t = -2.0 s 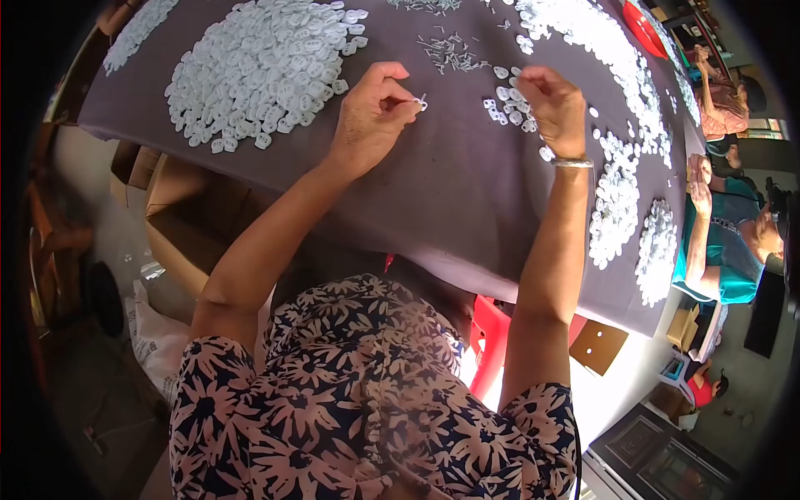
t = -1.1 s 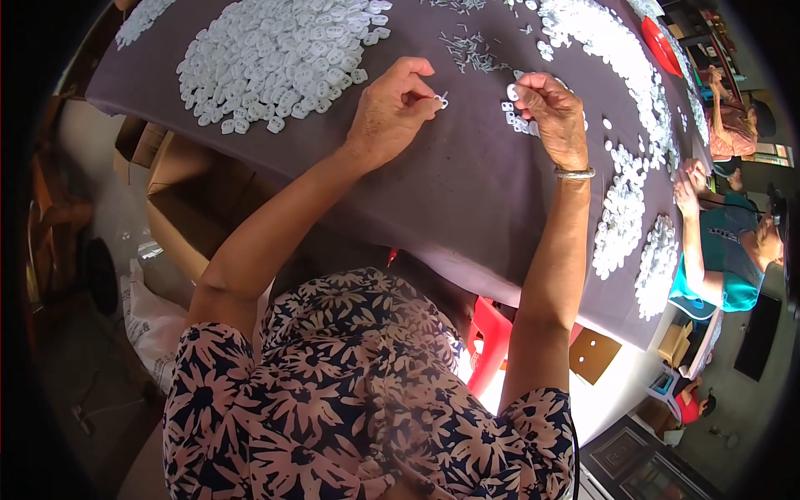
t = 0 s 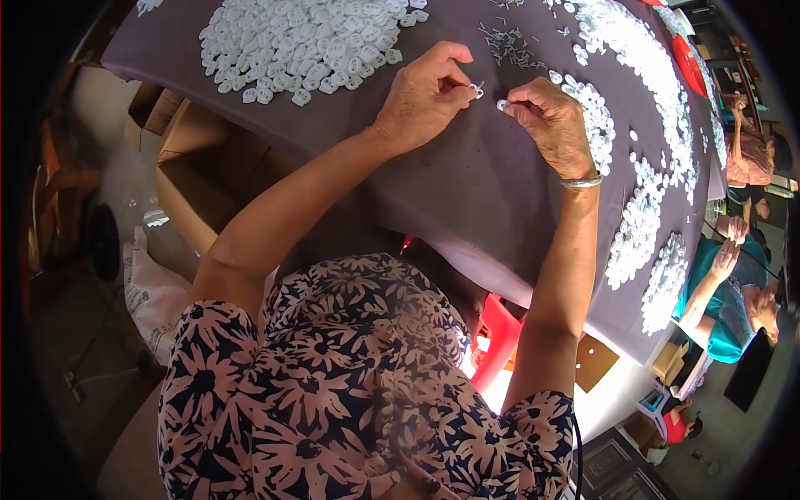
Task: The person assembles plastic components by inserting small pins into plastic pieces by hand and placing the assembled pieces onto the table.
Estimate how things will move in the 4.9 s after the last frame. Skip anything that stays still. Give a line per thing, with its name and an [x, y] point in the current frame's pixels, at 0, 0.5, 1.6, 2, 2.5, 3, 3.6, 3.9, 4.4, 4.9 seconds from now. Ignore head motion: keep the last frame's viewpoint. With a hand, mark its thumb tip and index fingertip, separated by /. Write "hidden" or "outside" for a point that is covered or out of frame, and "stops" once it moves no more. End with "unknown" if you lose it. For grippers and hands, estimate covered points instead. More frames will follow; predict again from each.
white oval plastic shell: [504, 105] [498, 85] [483, 90] [485, 87] [489, 93] [486, 102] [482, 97] [480, 94] [477, 89] [480, 84]
left hand: [471, 92]/[470, 63] [474, 97]/[475, 65] [475, 97]/[476, 67] [474, 93]/[471, 57] [474, 93]/[479, 63] [480, 96]/[482, 66] [470, 96]/[495, 80] [471, 98]/[495, 84] [474, 79]/[479, 63] [472, 75]/[474, 74]
right hand: [513, 108]/[516, 98] [502, 89]/[504, 81] [491, 91]/[485, 81] [481, 108]/[485, 87] [483, 103]/[486, 82] [467, 107]/[485, 84] [460, 105]/[480, 110] [458, 102]/[478, 108] [450, 103]/[482, 94] [473, 93]/[480, 79]

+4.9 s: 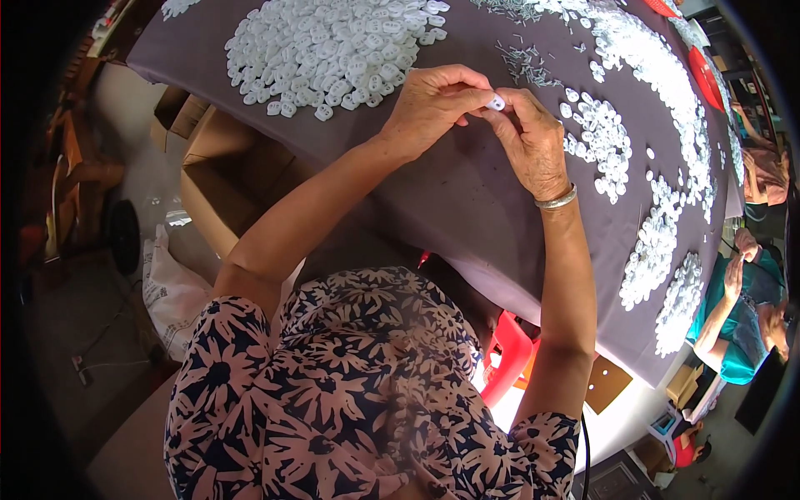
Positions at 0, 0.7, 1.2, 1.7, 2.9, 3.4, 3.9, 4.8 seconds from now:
white oval plastic shell: [496, 102] [493, 98] [491, 101] [487, 94] [426, 54] stops
white plastic buckle insert: hidden hidden hidden hidden [554, 105] [503, 114] [528, 103] [498, 108]
white oval plastic shell: hidden hidden hidden hidden hidden [499, 113] [498, 132] [501, 126]
left hand: [488, 94]/[490, 92] [481, 88]/[488, 90] [490, 95]/[492, 87] [482, 83]/[484, 79] [488, 121]/[495, 114] [498, 113]/[498, 75] [499, 127]/[504, 99] [495, 114]/[501, 105]
right hand: [489, 111]/[496, 97] [496, 106]/[493, 106] [495, 107]/[494, 108] [493, 104]/[488, 106] [555, 107]/[562, 103] [509, 111]/[506, 111] [536, 103]/[533, 98] [514, 101]/[510, 103]

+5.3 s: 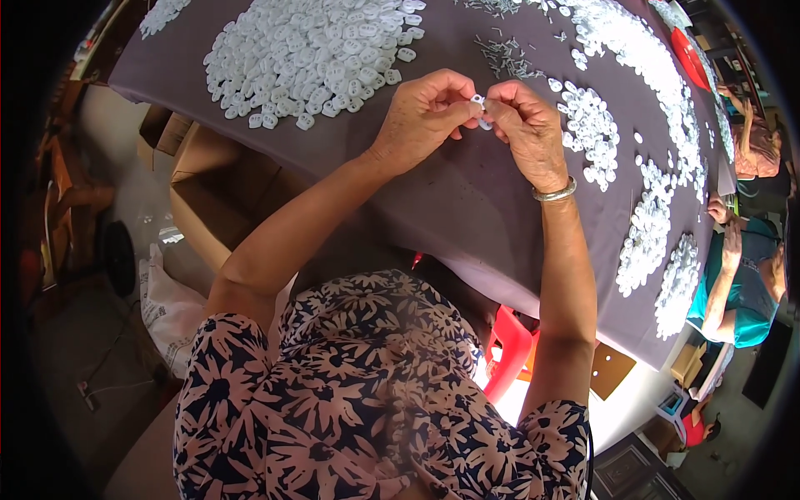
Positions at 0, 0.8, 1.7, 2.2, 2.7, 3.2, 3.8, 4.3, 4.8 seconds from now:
white plastic buckle insert: [478, 101] [471, 102] [478, 101] [480, 103] [483, 107] [482, 105] [480, 101] [479, 98] [442, 67]
small metal pin: hidden hidden [517, 69] [489, 84] [478, 100] [476, 99] hidden hidden [446, 107]
left hand: [475, 107]/[474, 101] [468, 104]/[471, 79] [475, 103]/[473, 76] [477, 107]/[476, 75] [478, 109]/[476, 77] [478, 109]/[475, 77] [471, 96]/[456, 61] [472, 98]/[461, 66] [441, 74]/[428, 47]
right hand: [492, 101]/[487, 105] [544, 86]/[543, 82] [520, 74]/[520, 75] [502, 84]/[500, 79] [489, 85]/[486, 85] [482, 86]/[480, 88] [472, 79]/[474, 82] [496, 72]/[484, 80] [496, 83]/[497, 80]

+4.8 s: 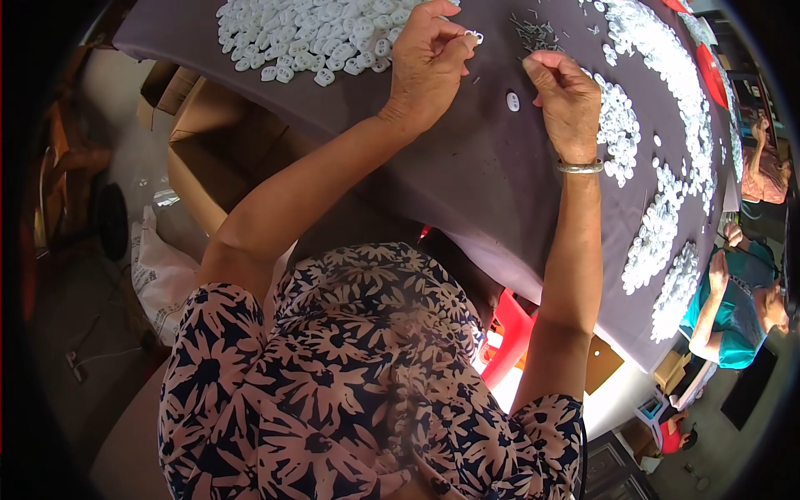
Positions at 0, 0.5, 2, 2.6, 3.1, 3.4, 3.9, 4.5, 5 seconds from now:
white plastic buckle insert: [476, 37] [482, 42] [507, 82] [508, 84] [509, 81] [507, 79] stops
small metal pin: [476, 79] [475, 81] [503, 74] [508, 74] [513, 74] [512, 73] [505, 75] hidden hidden
left hand: [475, 45]/[465, 16] [476, 44]/[465, 15] [503, 86]/[499, 50] [502, 84]/[498, 48] [502, 83]/[497, 48] [501, 82]/[500, 50] [501, 82]/[502, 48] [497, 78]/[485, 45] [498, 78]/[488, 46]
right hand: [528, 63]/[528, 60] [489, 81]/[486, 72] [510, 68]/[509, 71] [506, 68]/[507, 74] [541, 48]/[519, 62] [534, 59]/[521, 67] [513, 68]/[508, 72] [502, 61]/[506, 67] [510, 59]/[506, 68]

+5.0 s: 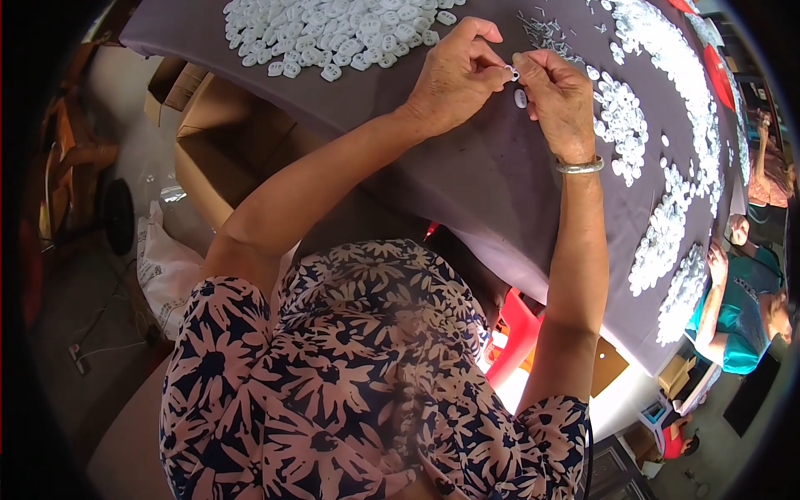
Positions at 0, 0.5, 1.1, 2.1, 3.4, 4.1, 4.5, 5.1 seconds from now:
white plastic buckle insert: [514, 74] [516, 75] [514, 80] [516, 79] [501, 55] [515, 68] stops
small metal pin: hidden hidden hidden hidden hidden [537, 56] [528, 60] [516, 67]
left hand: [507, 75]/[497, 44] [508, 75]/[503, 45] [509, 78]/[502, 48] [514, 77]/[505, 45] [500, 58]/[485, 33] [510, 70]/[499, 43] [510, 73]/[502, 45] [512, 74]/[505, 47]
right hand: [519, 57]/[515, 66] [530, 53]/[518, 68] [515, 69]/[519, 73] [533, 49]/[523, 82] [573, 63]/[573, 61] [539, 58]/[543, 58] [537, 58]/[530, 51] [525, 61]/[520, 61]

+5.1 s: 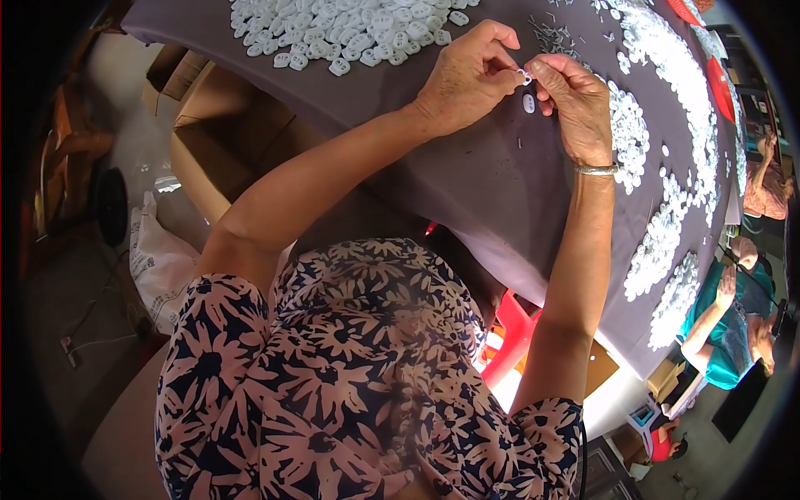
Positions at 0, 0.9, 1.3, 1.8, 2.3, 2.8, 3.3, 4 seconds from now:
right hand: [534, 65]/[528, 65] [528, 63]/[525, 64] [527, 64]/[525, 66] [518, 59]/[523, 67] [530, 51]/[525, 63] [566, 82]/[561, 78] [524, 105]/[532, 96] [533, 104]/[543, 97]

